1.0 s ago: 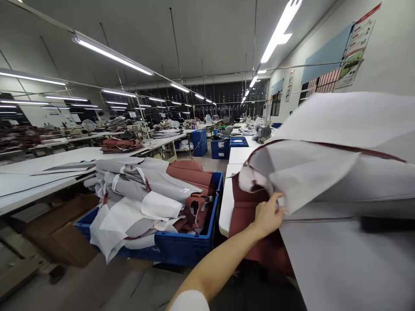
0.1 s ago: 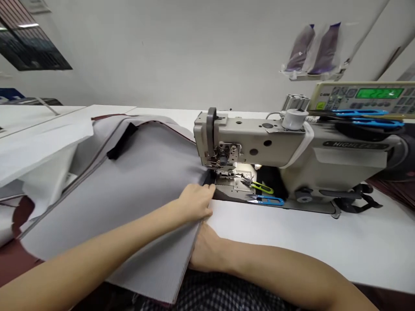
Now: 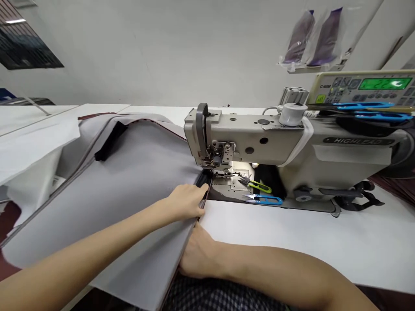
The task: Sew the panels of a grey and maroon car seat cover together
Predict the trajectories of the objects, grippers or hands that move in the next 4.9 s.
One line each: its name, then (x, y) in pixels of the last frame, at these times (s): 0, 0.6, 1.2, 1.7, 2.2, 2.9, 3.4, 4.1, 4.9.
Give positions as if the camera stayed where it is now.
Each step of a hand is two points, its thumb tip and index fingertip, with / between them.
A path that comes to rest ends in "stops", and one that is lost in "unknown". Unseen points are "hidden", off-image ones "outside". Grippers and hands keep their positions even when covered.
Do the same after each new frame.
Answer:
grey and maroon car seat cover: (117, 190) (134, 176) (134, 175) (134, 178) (140, 173) (144, 168) (142, 169) (147, 164) (137, 171)
left hand: (201, 207)/(203, 196) (195, 205)/(206, 199) (199, 199)/(201, 202) (202, 202)/(207, 197) (201, 191)/(209, 189) (203, 184)/(210, 182) (201, 184)/(210, 182) (203, 184)/(210, 180) (210, 199)/(210, 182)
right hand: (174, 254)/(175, 254) (171, 252)/(174, 254) (175, 259)/(174, 261) (178, 260)/(172, 258) (185, 253)/(179, 255) (186, 241)/(185, 240) (186, 243)/(186, 242) (188, 240)/(187, 237) (232, 174)/(232, 177)

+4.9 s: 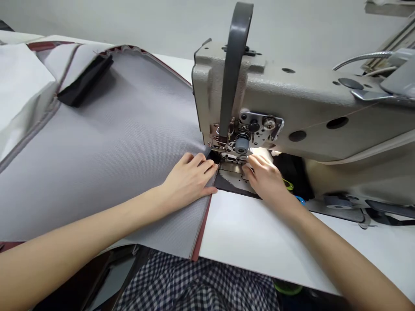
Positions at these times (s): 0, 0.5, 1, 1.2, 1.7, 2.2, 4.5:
grey and maroon car seat cover: (113, 143) (111, 144) (109, 139) (109, 140) (102, 140) (106, 141) (122, 110)
left hand: (214, 189)/(216, 167) (215, 184)/(216, 167) (217, 179)/(214, 168) (218, 179)/(214, 168) (194, 240)/(206, 222) (177, 221)/(197, 204) (200, 173)/(211, 181)
right hand: (249, 162)/(246, 165) (245, 162)/(245, 167) (247, 162)/(247, 168) (249, 163)/(246, 167) (240, 181)/(228, 174) (152, 283)/(168, 240) (159, 199)/(174, 175)

